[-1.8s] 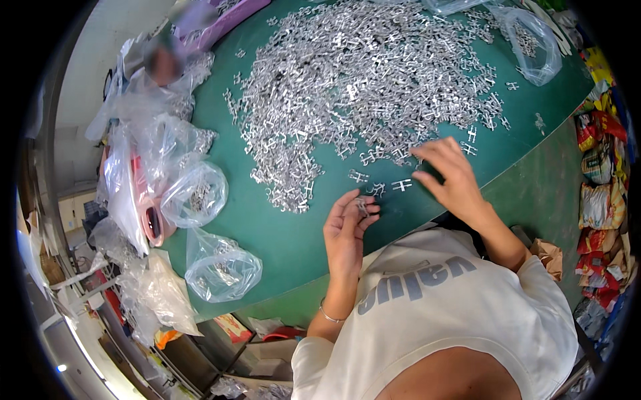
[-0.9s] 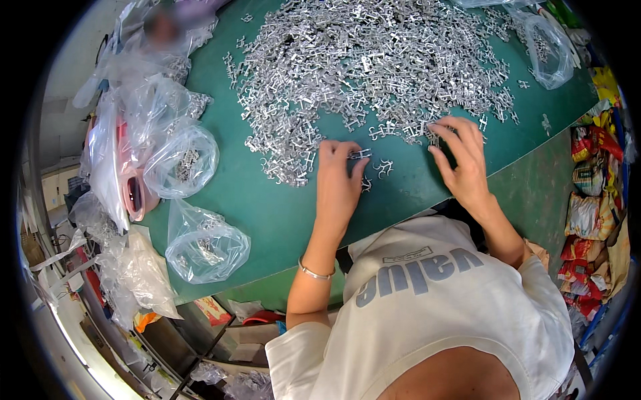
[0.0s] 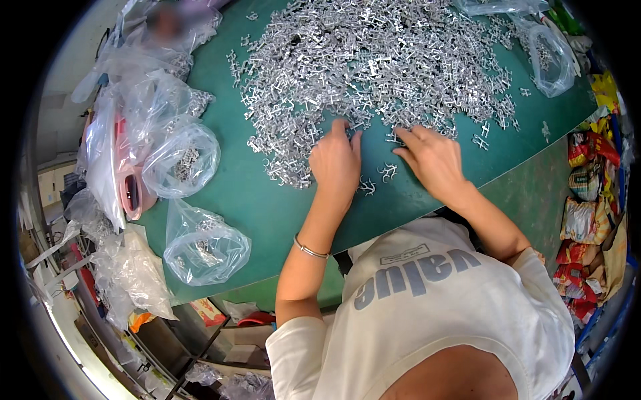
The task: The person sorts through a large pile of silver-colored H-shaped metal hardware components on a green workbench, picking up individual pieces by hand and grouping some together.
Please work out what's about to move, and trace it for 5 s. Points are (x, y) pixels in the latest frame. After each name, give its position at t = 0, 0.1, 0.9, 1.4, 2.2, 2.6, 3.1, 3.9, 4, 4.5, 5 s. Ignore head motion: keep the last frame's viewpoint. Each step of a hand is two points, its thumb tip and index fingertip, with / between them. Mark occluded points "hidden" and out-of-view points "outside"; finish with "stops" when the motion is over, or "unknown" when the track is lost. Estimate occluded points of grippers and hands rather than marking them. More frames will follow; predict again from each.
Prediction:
handful of silver H-shaped metal pieces: hidden (351, 142) (355, 182) (351, 191) (344, 188) (341, 187) (344, 206) (354, 219) (354, 220) (354, 227) (342, 209)
small cluster of silver H-shaped metal pieces: hidden hidden (411, 158) (404, 155) (392, 151) (398, 157) (409, 164) (409, 165) (401, 172) (411, 177) (419, 184)
left hand: (354, 136)/(345, 131) (357, 141)/(347, 136) (360, 164)/(368, 162) (337, 163)/(359, 178) (350, 162)/(355, 151) (364, 172)/(366, 163) (368, 191)/(365, 176) (377, 201)/(375, 195) (379, 209)/(381, 207) (373, 204)/(373, 201) (365, 205)/(366, 189)
right hand: (401, 150)/(401, 136) (399, 150)/(399, 137) (377, 171)/(380, 156) (369, 124)/(380, 118) (382, 155)/(373, 155) (387, 165)/(381, 169) (391, 178)/(388, 174) (398, 178)/(398, 180) (399, 182)/(396, 187) (398, 193)/(396, 194) (392, 193)/(389, 191)

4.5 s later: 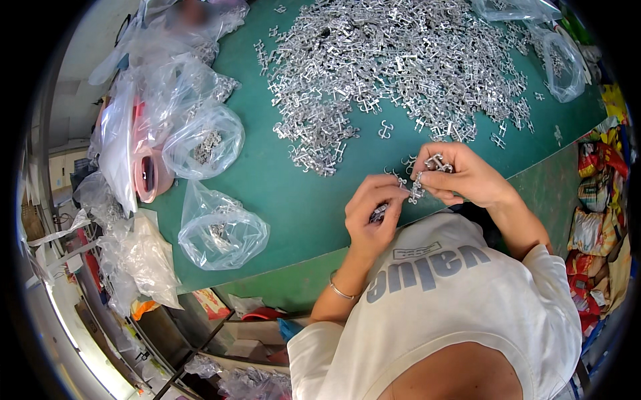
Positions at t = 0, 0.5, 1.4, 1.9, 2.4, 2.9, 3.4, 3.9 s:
handful of silver H-shaped metal pieces: (379, 213) (367, 195) (364, 188) (368, 188) (362, 180) (360, 176) (362, 181) (369, 190)
small cluster of silver H-shaped metal pieces: (436, 165) (443, 172) (429, 161) (417, 168) (463, 2) hidden hidden hidden
silver H-shaped metal piece: (386, 129) (386, 129) (386, 129) (386, 129) (386, 129) (386, 129) (382, 140) (556, 69)
left hand: (398, 191)/(398, 188) (390, 192)/(391, 176) (382, 175)/(388, 172) (382, 173)/(393, 166) (378, 168)/(386, 159) (376, 162)/(382, 154) (357, 157)/(366, 148) (368, 167)/(374, 157)
right hand: (423, 181)/(421, 182) (418, 180)/(415, 178) (411, 166)/(409, 175) (408, 168)/(397, 169) outside (455, 23)/(460, 54) (386, 141)/(393, 132) (561, 68)/(557, 70)

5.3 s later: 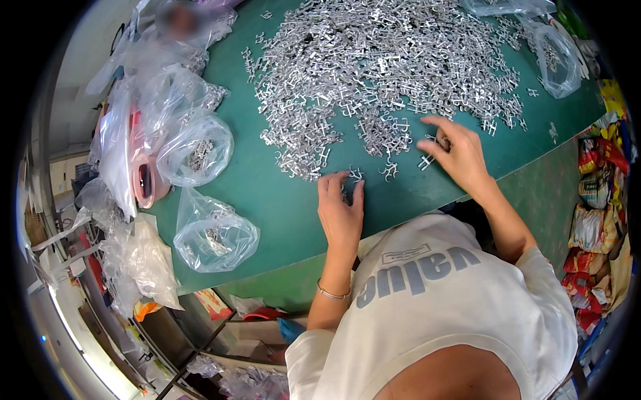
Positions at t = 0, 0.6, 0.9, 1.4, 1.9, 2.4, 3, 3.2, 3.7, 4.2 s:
handful of silver H-shaped metal pieces: (346, 194) (336, 183) (331, 178) (322, 168) (320, 180) (317, 179) (337, 192) (344, 197) (363, 211) (371, 206)
left hand: (358, 181)/(347, 172) (359, 172)/(354, 160) (358, 148)/(347, 133) (331, 155)/(327, 143) (331, 164)/(330, 156) (330, 168)/(329, 159) (345, 169)/(334, 163) (345, 168)/(337, 162) (356, 185)/(378, 187) (373, 181)/(384, 176)
right hand: (424, 143)/(426, 123) (426, 106)/(433, 88) (385, 123)/(391, 108) (389, 136)/(388, 115) (412, 100)/(416, 100) (404, 122)/(410, 137) (397, 149)/(398, 163) (404, 146)/(401, 160) (379, 199)/(372, 196) (448, 158)/(449, 142)

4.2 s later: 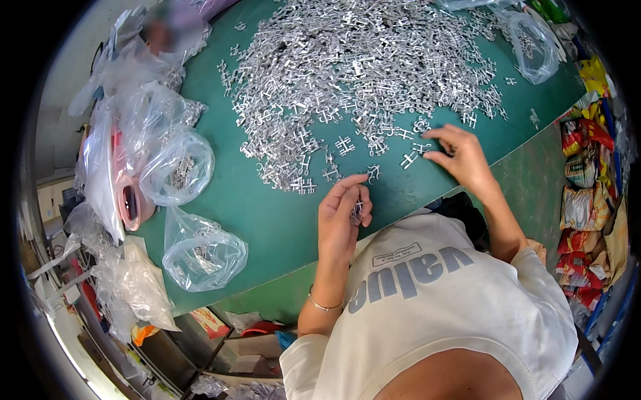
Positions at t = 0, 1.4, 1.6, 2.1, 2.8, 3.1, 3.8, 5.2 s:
handful of silver H-shaped metal pieces: (357, 211) (386, 198) (387, 201) (377, 210) (372, 209) (365, 202) (355, 195) (367, 196)
tangled bunch of silver H-shaped metal pieces: hidden hidden hidden (426, 139) (410, 152) (402, 157) (397, 163) (393, 165)
left hand: (355, 186)/(366, 179) (377, 169)/(400, 173) (380, 175)/(397, 176) (377, 182)/(391, 177) (365, 185)/(382, 182) (382, 184)/(386, 175) (368, 175)/(372, 170) (383, 177)/(378, 168)
right hand: (430, 155)/(429, 139) (413, 146)/(413, 135) (403, 169)/(396, 150) (406, 140)/(400, 138) (419, 122)/(391, 123) (408, 165)/(385, 134) (410, 157)/(383, 136) (403, 159)/(377, 145)

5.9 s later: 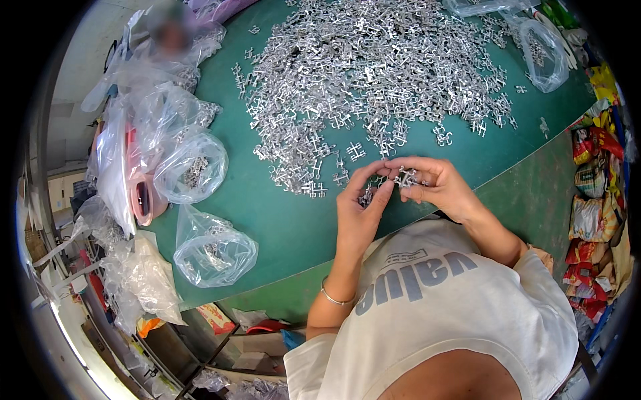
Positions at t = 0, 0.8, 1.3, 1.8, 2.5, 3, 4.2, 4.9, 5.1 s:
handful of silver H-shaped metal pieces: (368, 194) (366, 204) (389, 184) (436, 184) (409, 187) (384, 206) (396, 205) stops
tangled bunch of silver H-shaped metal pieces: (406, 178) (419, 172) (429, 153) (463, 158) (513, 117) (457, 160) (448, 184) (449, 178) (449, 173)
left hand: (391, 186)/(385, 163) (370, 179)/(373, 170) (406, 171)/(406, 168) (455, 177)/(454, 157) (409, 163)/(419, 158) (396, 185)/(404, 180) (402, 174)/(409, 177) (397, 176)/(405, 174) (396, 172)/(402, 171)
right hand: (404, 190)/(388, 164) (430, 162)/(405, 149) (431, 146)/(418, 131) (474, 127)/(452, 121) (522, 96)/(512, 91) (436, 164)/(437, 144) (427, 177)/(420, 151) (428, 176)/(425, 158) (430, 177)/(425, 155)

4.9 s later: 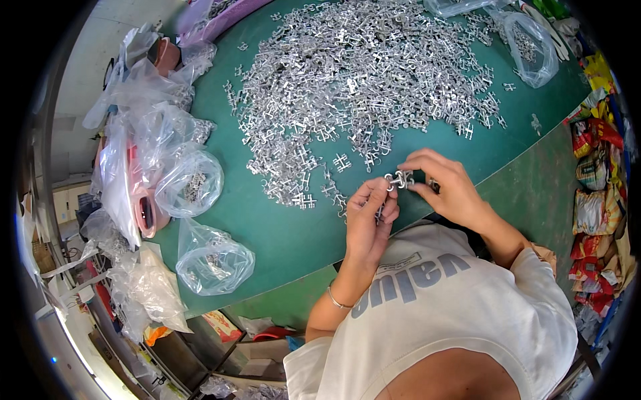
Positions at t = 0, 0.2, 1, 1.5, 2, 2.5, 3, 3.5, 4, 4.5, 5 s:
handful of silver H-shaped metal pieces: (380, 213) (378, 211) (378, 195) (396, 201) (394, 204) (391, 205) (388, 215) (368, 216) (347, 222) (346, 240) (334, 253)
tangled bunch of silver H-shaped metal pieces: (433, 184) (434, 179) (422, 176) (417, 173) (471, 145) (511, 89) (446, 160) (451, 156) (456, 152) hidden hidden
silver H-shaped metal piece: hidden hidden hidden hidden hidden (405, 174) (405, 174) (401, 177) (414, 154) stops
left hand: (380, 186)/(388, 183) (379, 181)/(387, 180) (399, 184)/(399, 179) (418, 194)/(402, 177) (418, 200)/(408, 177) (413, 202)/(410, 187) (391, 187)/(398, 183) (365, 187)/(375, 185) (362, 204)/(364, 199) (333, 220)/(349, 211) (328, 225)/(340, 224)
right hand: (412, 183)/(407, 166) (414, 184)/(409, 163) (420, 164)/(408, 161) (428, 159)/(421, 155) (474, 121)/(464, 116) (515, 69)/(504, 60) (435, 135)/(419, 141) (402, 184)/(402, 169) (439, 142)/(437, 138) (382, 195)/(374, 175) (340, 188)/(335, 179)

